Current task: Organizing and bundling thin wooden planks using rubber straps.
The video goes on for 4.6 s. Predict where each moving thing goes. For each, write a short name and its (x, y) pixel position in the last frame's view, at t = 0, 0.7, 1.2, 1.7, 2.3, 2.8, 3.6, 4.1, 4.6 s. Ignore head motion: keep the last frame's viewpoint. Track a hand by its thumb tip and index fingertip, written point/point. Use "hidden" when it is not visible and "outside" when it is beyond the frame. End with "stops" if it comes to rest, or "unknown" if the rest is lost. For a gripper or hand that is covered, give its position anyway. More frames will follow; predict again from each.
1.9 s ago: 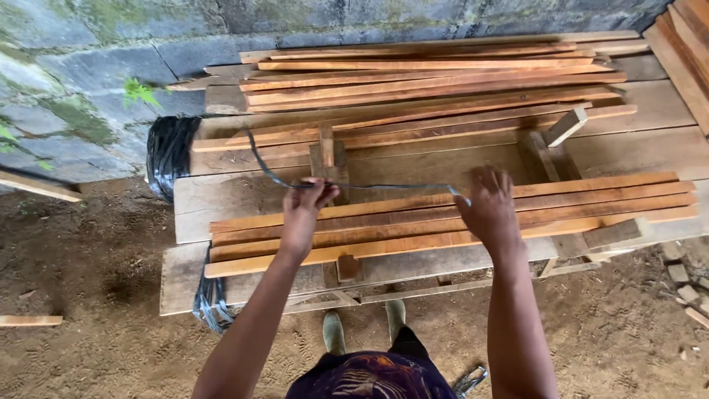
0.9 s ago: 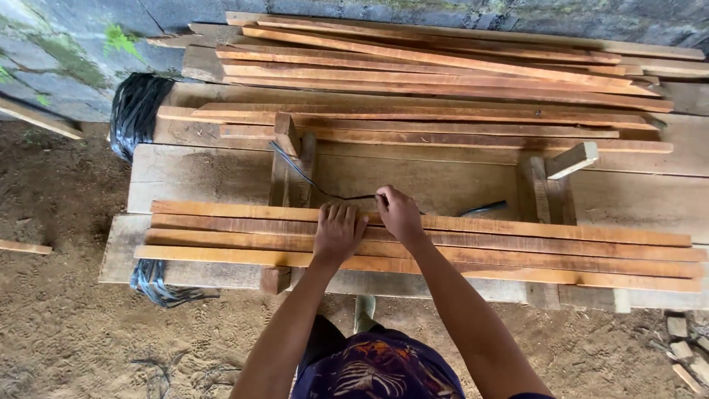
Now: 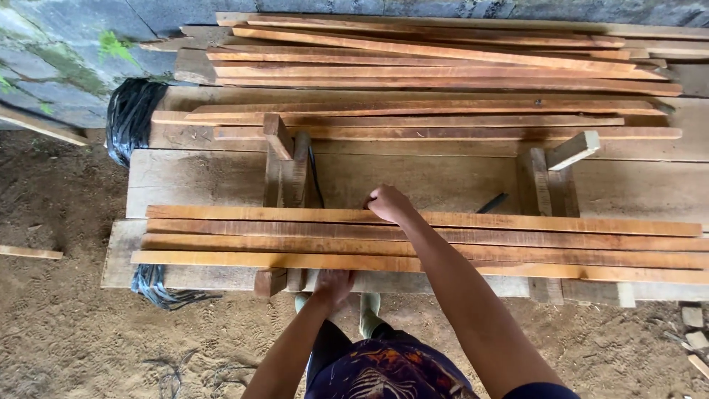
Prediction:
black rubber strap: (368, 205) (366, 203) (362, 201) (350, 220) (321, 244) (328, 220) (333, 211) stops
left hand: (357, 275)/(350, 275) (346, 275)/(350, 264) (338, 272)/(343, 270) (337, 275)/(347, 277) (314, 250)/(328, 246) (321, 214)/(328, 203) (334, 192)/(334, 190) (339, 199)/(337, 195) (339, 203)/(331, 217)
right hand: (371, 207)/(372, 214) (364, 206)/(365, 203) (359, 203)/(357, 195) (339, 217)/(342, 204) (331, 193)/(324, 197) (334, 192)/(329, 202) (339, 193)/(338, 202) (347, 193)/(345, 191) (358, 186)/(354, 188)

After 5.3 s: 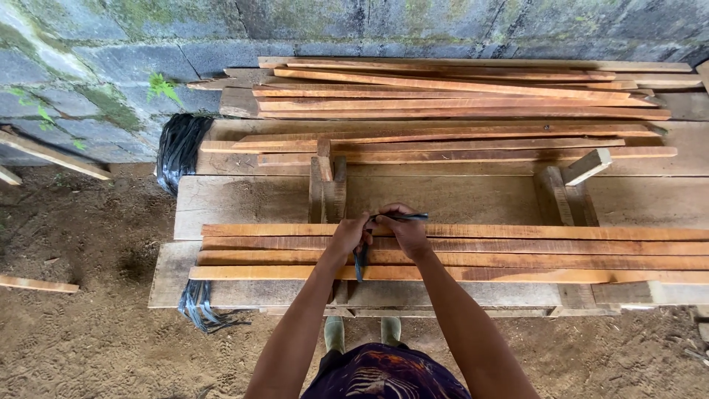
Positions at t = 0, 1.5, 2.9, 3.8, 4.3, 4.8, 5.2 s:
black rubber strap: (368, 231) (370, 226) (367, 227) (360, 233) (354, 228) (358, 236) (352, 234)
left hand: (367, 213)/(374, 229) (347, 217)/(345, 227) (352, 210)/(354, 219) (345, 215)/(340, 231) (341, 216)/(341, 231) (341, 230)/(348, 228) (344, 211)/(349, 218)
right hand: (374, 218)/(379, 210) (376, 194)/(385, 192) (364, 189)/(368, 191) (367, 188)/(371, 198) (349, 203)/(357, 205) (359, 188)/(363, 198) (362, 199)/(357, 206)

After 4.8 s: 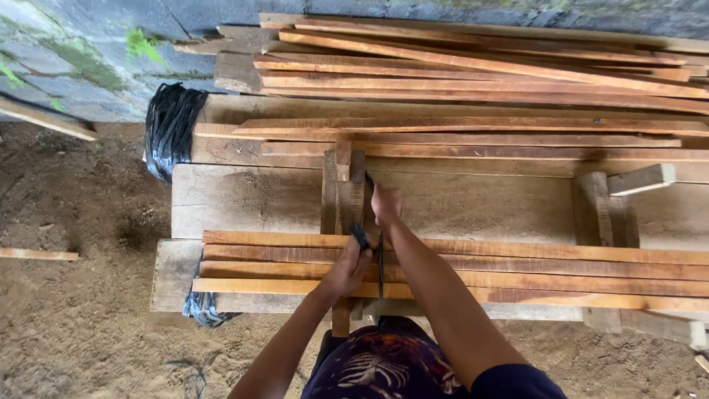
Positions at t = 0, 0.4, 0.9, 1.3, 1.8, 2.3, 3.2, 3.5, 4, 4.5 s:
black rubber strap: (380, 244) (376, 247) (375, 245) (377, 240) (379, 242) (373, 246) (382, 252) (385, 254) (380, 254) (380, 259)
left hand: (367, 250)/(375, 248) (372, 231)/(378, 239) (368, 231)/(371, 247) (374, 229)/(380, 245) (369, 218)/(377, 229) (369, 235)/(377, 250) (383, 230)/(387, 240) (379, 220)/(381, 231) (376, 217)/(384, 229) (383, 240)/(376, 249)
right hand: (379, 183)/(382, 193) (385, 202)/(379, 210) (372, 189)/(380, 203) (373, 187)/(373, 200) (383, 184)/(379, 198) (367, 200)/(370, 210) (414, 193)/(407, 210) (411, 249)/(399, 256) (381, 268)/(384, 258) (381, 270)/(383, 249)

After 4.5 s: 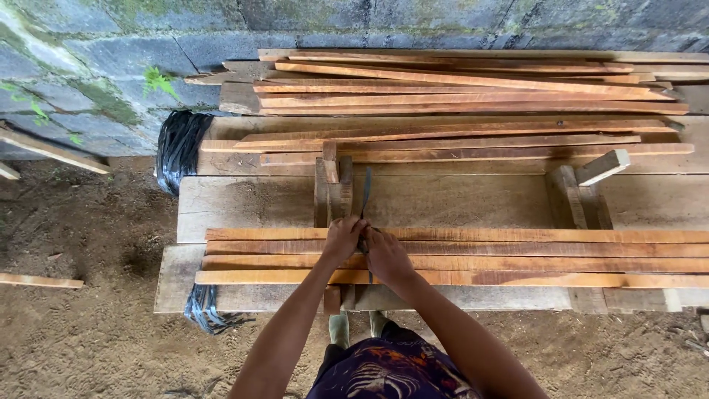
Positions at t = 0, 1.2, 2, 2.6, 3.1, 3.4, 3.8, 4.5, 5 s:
left hand: (366, 220)/(361, 231) (375, 237)/(373, 226) (367, 229)/(365, 223) (366, 234)/(360, 227) (368, 231)/(353, 228) (368, 232)/(365, 227) (376, 236)/(368, 228) (365, 230)/(362, 228) (362, 233)/(359, 227)
right hand: (366, 248)/(367, 228) (365, 203)/(360, 215) (370, 238)/(367, 220) (369, 235)/(369, 229) (368, 226)/(374, 235) (369, 226)/(377, 236) (372, 223)/(377, 234) (375, 226)/(375, 227) (374, 221)/(375, 224)

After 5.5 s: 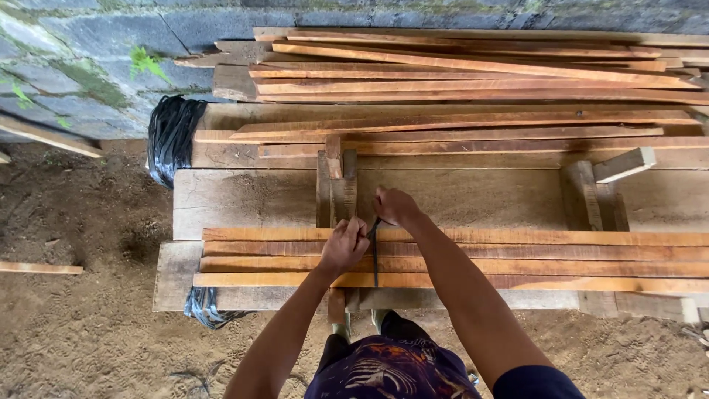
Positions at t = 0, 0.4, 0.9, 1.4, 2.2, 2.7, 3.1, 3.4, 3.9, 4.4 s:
bundle of thin wooden planks: (461, 259) (461, 259) (461, 259) (473, 264) (469, 258) (472, 258) (470, 255) (465, 255) (483, 257) (477, 257)
left hand: (363, 238)/(362, 235) (361, 241)/(358, 238) (360, 238)/(358, 234) (345, 233)/(339, 233) (330, 237)/(324, 230) (327, 241)/(326, 226) (302, 250)/(293, 224) (298, 248)/(293, 224) (298, 259)/(291, 233) (286, 295)/(285, 277)
right hand: (373, 201)/(381, 203) (374, 201)/(379, 200) (380, 200)/(385, 196) (404, 220)/(409, 224) (401, 235)/(410, 231) (404, 236)/(411, 230) (403, 239)/(420, 213) (402, 238)/(416, 213) (393, 266)/(413, 235) (396, 261)/(415, 232)

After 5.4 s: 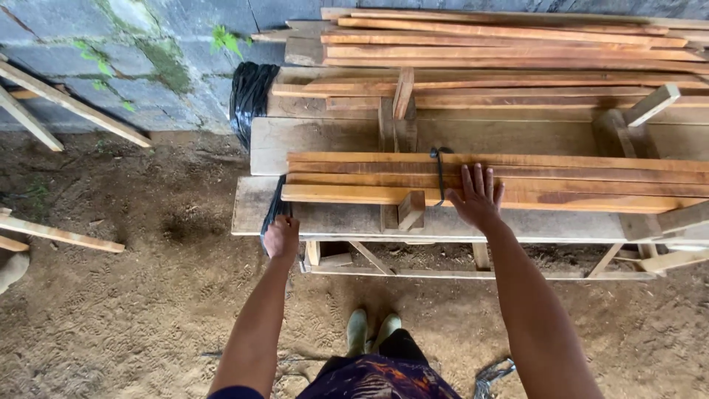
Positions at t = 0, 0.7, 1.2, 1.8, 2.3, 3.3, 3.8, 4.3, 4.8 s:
black rubber strap: (284, 222) (303, 229) (330, 234) (463, 239) (496, 221) (605, 148) (584, 153) (580, 155) (594, 154)
left hand: (292, 219)/(289, 225) (306, 233)/(307, 239) (338, 242)/(338, 247) (484, 257)/(482, 254) (495, 214)/(499, 219) (567, 186)/(543, 149) (569, 219)/(574, 164) (565, 219)/(570, 166) (565, 224)/(583, 206)
right hand: (446, 187)/(464, 165) (447, 188)/(464, 165) (447, 205)/(463, 170) (495, 265)/(481, 246) (563, 234)/(550, 231) (599, 147)/(592, 144) (585, 151)/(579, 159) (584, 156)/(576, 160) (591, 154)/(584, 147)

